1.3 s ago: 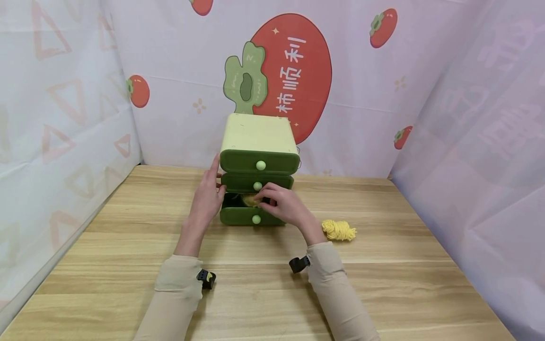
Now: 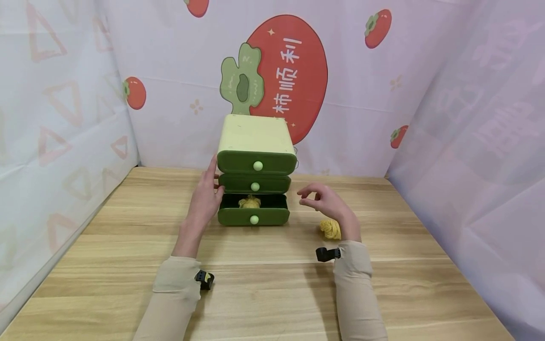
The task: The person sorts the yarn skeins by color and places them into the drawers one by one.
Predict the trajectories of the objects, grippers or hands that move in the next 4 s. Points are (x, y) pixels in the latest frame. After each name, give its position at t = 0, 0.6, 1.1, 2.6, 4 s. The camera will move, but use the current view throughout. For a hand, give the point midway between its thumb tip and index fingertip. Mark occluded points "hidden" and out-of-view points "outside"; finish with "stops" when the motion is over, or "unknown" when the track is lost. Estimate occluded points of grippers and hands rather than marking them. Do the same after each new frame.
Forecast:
yellow yarn skein: (331, 228) (331, 228) (336, 228) (321, 220) (292, 197)
right hand: (299, 200) (322, 210) (324, 222) (312, 209) (288, 194)

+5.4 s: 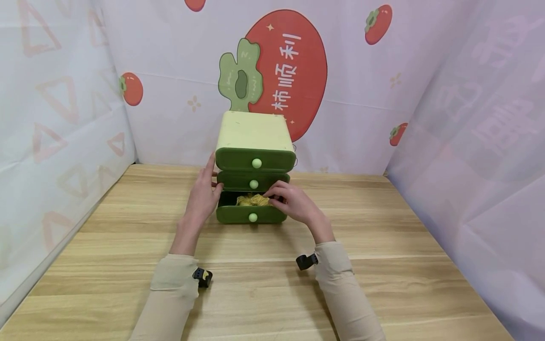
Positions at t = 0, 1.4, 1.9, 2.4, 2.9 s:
green drawer with round knob: (251, 212) (251, 213) (252, 211) (252, 206) (252, 201)
right hand: (267, 201) (249, 223) (251, 222) (251, 214) (250, 206)

